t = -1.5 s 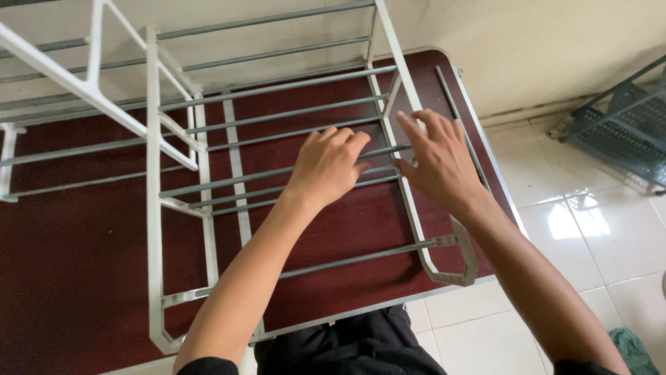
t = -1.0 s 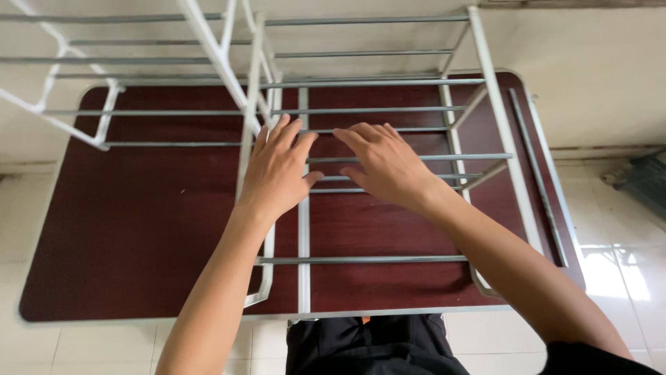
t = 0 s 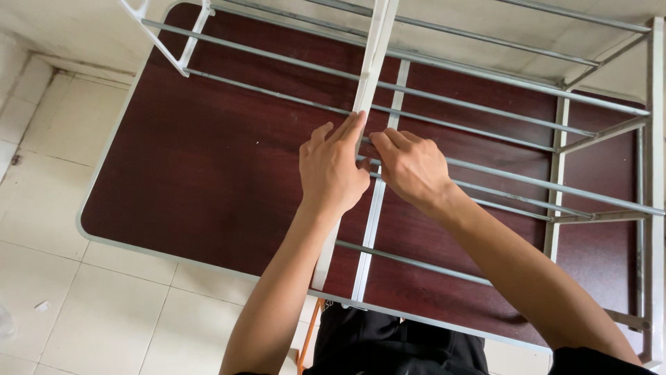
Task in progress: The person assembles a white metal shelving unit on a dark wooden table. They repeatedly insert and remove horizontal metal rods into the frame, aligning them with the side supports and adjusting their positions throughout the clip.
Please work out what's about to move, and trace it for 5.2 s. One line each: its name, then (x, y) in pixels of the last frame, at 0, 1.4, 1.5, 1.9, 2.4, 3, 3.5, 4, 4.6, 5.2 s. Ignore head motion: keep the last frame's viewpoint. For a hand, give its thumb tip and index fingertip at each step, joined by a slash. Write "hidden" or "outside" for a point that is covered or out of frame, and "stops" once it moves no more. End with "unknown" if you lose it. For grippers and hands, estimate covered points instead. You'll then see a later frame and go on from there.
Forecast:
right hand: (379, 155)/(375, 136) (390, 144)/(383, 146) (383, 139)/(384, 150) (387, 148)/(392, 146) (380, 142)/(390, 146) (379, 145)/(391, 147) (379, 154)/(388, 136) (390, 149)/(391, 143) (379, 151)/(391, 141) (385, 144)/(393, 146)

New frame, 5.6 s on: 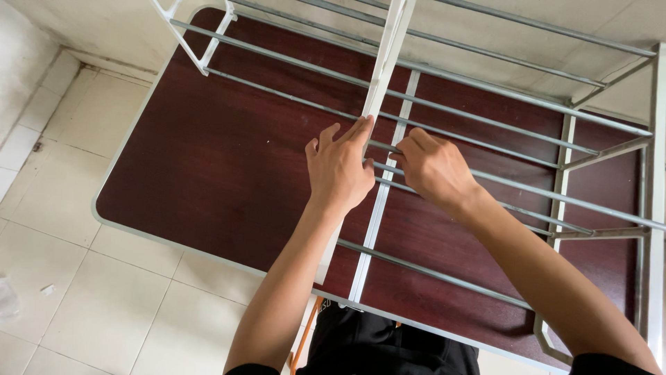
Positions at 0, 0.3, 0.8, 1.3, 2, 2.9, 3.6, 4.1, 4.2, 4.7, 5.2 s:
white shelving rack with grey rods: (497, 176) (497, 176) (498, 176) (498, 176) (498, 176) (495, 175) (461, 168) stops
grey metal rod: (519, 185) (518, 186) (518, 187) (520, 186) (520, 186) (541, 183) outside outside outside (645, 248) (614, 247)
left hand: (368, 163)/(367, 116) (368, 162)/(367, 116) (368, 163)/(367, 116) (368, 163)/(367, 117) (368, 163)/(367, 117) (367, 162)/(368, 115) (493, 171)/(498, 166) (597, 142)/(601, 136) (639, 167)/(653, 153) (665, 278)/outside outside
right hand: (397, 156)/(403, 153) (408, 162)/(405, 155) (395, 151)/(401, 151) (399, 155)/(405, 153) (393, 157)/(405, 148) (433, 149)/(428, 146) (518, 181)/(522, 174) outside outside (645, 278)/(649, 274) (612, 270)/(623, 261)

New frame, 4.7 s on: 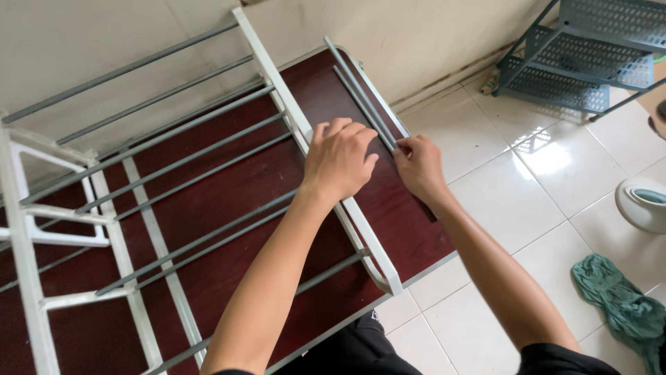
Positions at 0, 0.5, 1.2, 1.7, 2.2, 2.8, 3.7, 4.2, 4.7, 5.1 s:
white shelving rack with grey rods: (193, 214) (193, 214) (193, 214) (193, 214) (198, 203) (206, 220) (222, 225) (219, 222) (219, 223) (224, 221)
grey metal rod: (383, 127) (378, 138) (388, 142) (372, 126) stops
grey metal rod: (151, 144) (151, 144) (151, 144) (151, 144) (151, 144) (151, 144) (178, 168) (178, 175) (179, 174) (184, 172)
left hand: (374, 157)/(371, 136) (376, 156)/(374, 135) (378, 152)/(375, 134) (326, 132)/(316, 109) (244, 189)/(238, 184) (254, 216)/(239, 208) (269, 143)/(255, 133) (270, 134)/(257, 139) (273, 137)/(254, 142) (271, 128)/(270, 129)
right hand: (396, 150)/(398, 144) (387, 157)/(387, 145) (391, 159)/(396, 140) (362, 151)/(362, 142) (299, 145)/(300, 108) (300, 155)/(307, 120) (307, 140)/(303, 87) (308, 138)/(294, 86) (309, 140)/(293, 84) (309, 131)/(303, 88)

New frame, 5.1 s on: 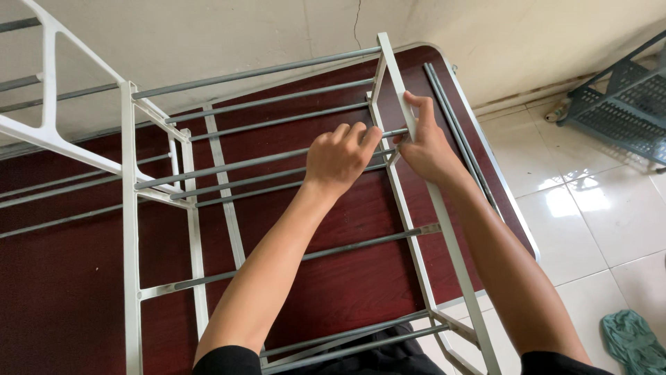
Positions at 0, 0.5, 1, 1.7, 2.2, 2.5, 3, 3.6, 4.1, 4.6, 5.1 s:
left hand: (367, 132)/(367, 133) (382, 140)/(364, 135) (376, 141)/(362, 137) (382, 142)/(362, 134) (377, 137)/(360, 139) (378, 140)/(359, 150) (367, 131)/(365, 133) (378, 143)/(359, 143) (380, 132)/(381, 124) (384, 132)/(379, 134) (391, 137)/(372, 145)

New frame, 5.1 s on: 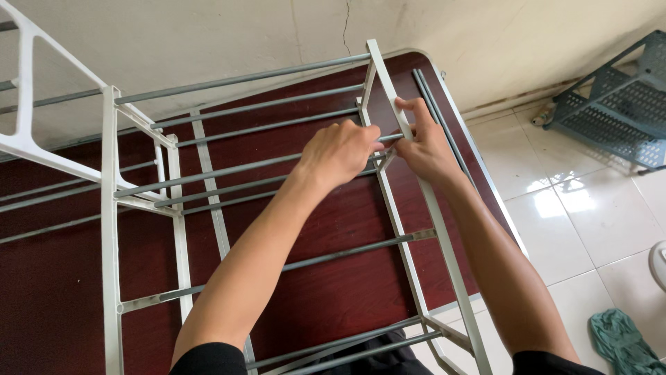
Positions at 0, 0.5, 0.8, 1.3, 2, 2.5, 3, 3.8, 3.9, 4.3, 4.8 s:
white shelving rack with grey rods: (279, 219) (281, 217) (282, 219) (265, 233) (279, 235) stops
grey metal rod: (259, 165) (265, 160) (263, 162) (257, 170) (268, 173) (277, 169) (268, 171) (271, 169) (262, 171) (272, 167) (268, 172)
left hand: (383, 143)/(364, 151) (381, 142)/(361, 143) (343, 157)/(328, 145) (207, 191)/(188, 157) (142, 206)/(115, 177) (131, 206)/(118, 182) (132, 209)/(120, 182) (128, 206)/(115, 180) (139, 207)/(115, 182) stops
right hand: (402, 146)/(399, 102) (398, 145)/(399, 101) (385, 151)/(395, 106) (255, 186)/(241, 143) (146, 203)/(145, 191) (159, 193)/(157, 184) (145, 201)/(147, 192) (148, 189)/(148, 192) (147, 203)/(142, 190) (163, 197)/(160, 189) (156, 205)/(156, 186)

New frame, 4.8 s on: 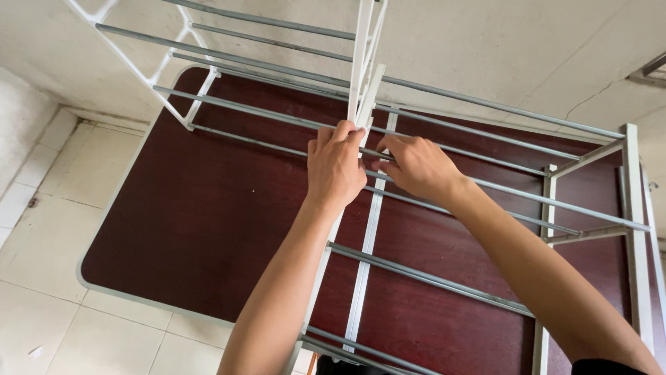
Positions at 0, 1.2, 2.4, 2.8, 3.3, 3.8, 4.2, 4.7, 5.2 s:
white shelving rack with grey rods: (479, 242) (476, 240) (453, 231) stops
grey metal rod: (503, 189) (502, 187) (566, 206) (622, 228) outside (648, 239) (618, 259) (618, 265) (638, 266)
left hand: (357, 161)/(361, 130) (356, 163)/(359, 131) (393, 178)/(403, 136) (459, 165)/(458, 163) (593, 158)/(626, 123) outside outside outside outside
right hand: (380, 166)/(386, 152) (383, 162)/(390, 156) (430, 177)/(436, 166) (520, 197)/(521, 179) outside (647, 274)/(652, 259) (611, 279)/(622, 266) (608, 275)/(616, 268) (635, 244)/(628, 235)

